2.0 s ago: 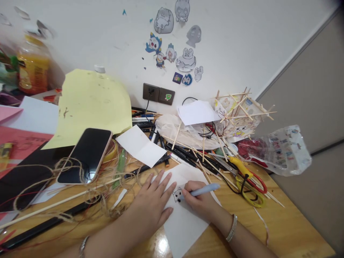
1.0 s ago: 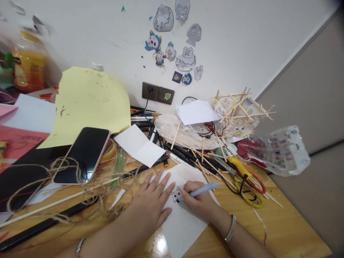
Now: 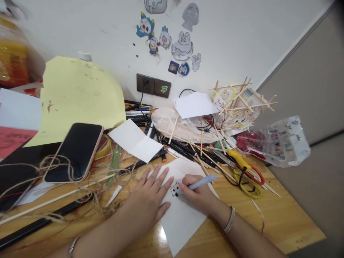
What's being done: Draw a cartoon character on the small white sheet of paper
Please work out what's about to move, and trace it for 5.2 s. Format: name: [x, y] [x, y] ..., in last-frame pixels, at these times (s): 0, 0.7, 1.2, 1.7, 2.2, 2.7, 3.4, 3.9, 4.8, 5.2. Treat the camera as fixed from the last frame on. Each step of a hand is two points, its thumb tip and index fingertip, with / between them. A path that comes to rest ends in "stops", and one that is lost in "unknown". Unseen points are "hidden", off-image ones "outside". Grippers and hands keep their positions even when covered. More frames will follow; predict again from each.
light blue pen: [199, 183] [200, 183] [199, 182] [200, 182] [200, 183] [216, 172] [209, 175] [207, 177] [202, 180] [202, 182]
white sheet with cartoon drawing: [183, 206] [183, 206] [183, 206] [183, 206] [183, 206] [183, 199] [179, 181] [177, 183] [190, 205] [191, 206]
left hand: [166, 200]/[174, 179] [166, 200]/[174, 179] [166, 200]/[174, 179] [166, 200]/[174, 179] [166, 200]/[174, 180] [163, 197]/[169, 176] [160, 185]/[169, 177] [161, 185]/[169, 176] [165, 205]/[176, 185] [165, 205]/[176, 185]
right hand: [180, 184]/[191, 193] [180, 184]/[191, 192] [181, 184]/[192, 192] [181, 183]/[191, 191] [181, 184]/[192, 191] [197, 165]/[199, 179] [191, 166]/[189, 172] [187, 168]/[188, 173] [181, 178]/[190, 188] [181, 180]/[191, 190]

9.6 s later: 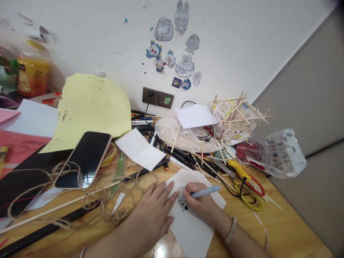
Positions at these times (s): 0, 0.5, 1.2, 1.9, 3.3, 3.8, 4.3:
left hand: [167, 216]/[178, 194] [166, 216]/[178, 195] [166, 216]/[178, 195] [166, 216]/[178, 195] [176, 216]/[178, 194] [172, 215]/[179, 194] [173, 215]/[179, 195]

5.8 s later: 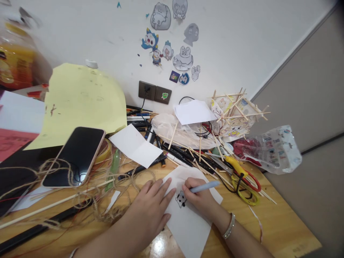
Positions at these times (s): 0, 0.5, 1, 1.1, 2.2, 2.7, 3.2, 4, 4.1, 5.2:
light blue pen: [203, 187] [202, 187] [203, 187] [203, 187] [203, 187] [203, 186] [203, 187] [218, 176] [220, 175] [199, 180]
white sheet with cartoon drawing: [190, 212] [190, 212] [190, 212] [190, 212] [190, 212] [190, 212] [190, 212] [186, 205] [185, 204] hidden
left hand: [165, 212]/[175, 192] [168, 212]/[176, 191] [164, 211]/[175, 191] [168, 212]/[176, 191] [171, 214]/[175, 192] [172, 213]/[176, 191] [163, 211]/[175, 191] [159, 199]/[170, 184] [158, 195]/[167, 182] unknown
right hand: [182, 185]/[192, 194] [181, 184]/[193, 194] [183, 185]/[193, 194] [183, 185]/[193, 193] [184, 184]/[193, 193] [184, 184]/[193, 193] [183, 184]/[194, 193] [197, 169]/[200, 179] [200, 166]/[202, 176] [189, 171]/[185, 171]

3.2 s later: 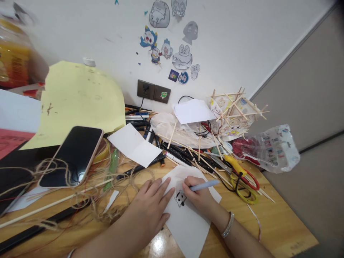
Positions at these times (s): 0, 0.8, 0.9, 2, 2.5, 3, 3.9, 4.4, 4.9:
light blue pen: [202, 186] [217, 175] [219, 174] [198, 180] [204, 185] [205, 189] [200, 192] stops
white sheet with cartoon drawing: [189, 211] [185, 204] [184, 204] hidden [175, 183] [181, 204] stops
left hand: [162, 211]/[174, 191] [158, 198]/[169, 183] [157, 195]/[166, 181] unknown
right hand: [182, 184]/[193, 193] [196, 168]/[199, 178] [199, 166]/[201, 175] [188, 171]/[184, 170] [189, 174]/[186, 176] [182, 181]/[187, 188] [178, 187]/[189, 196] stops

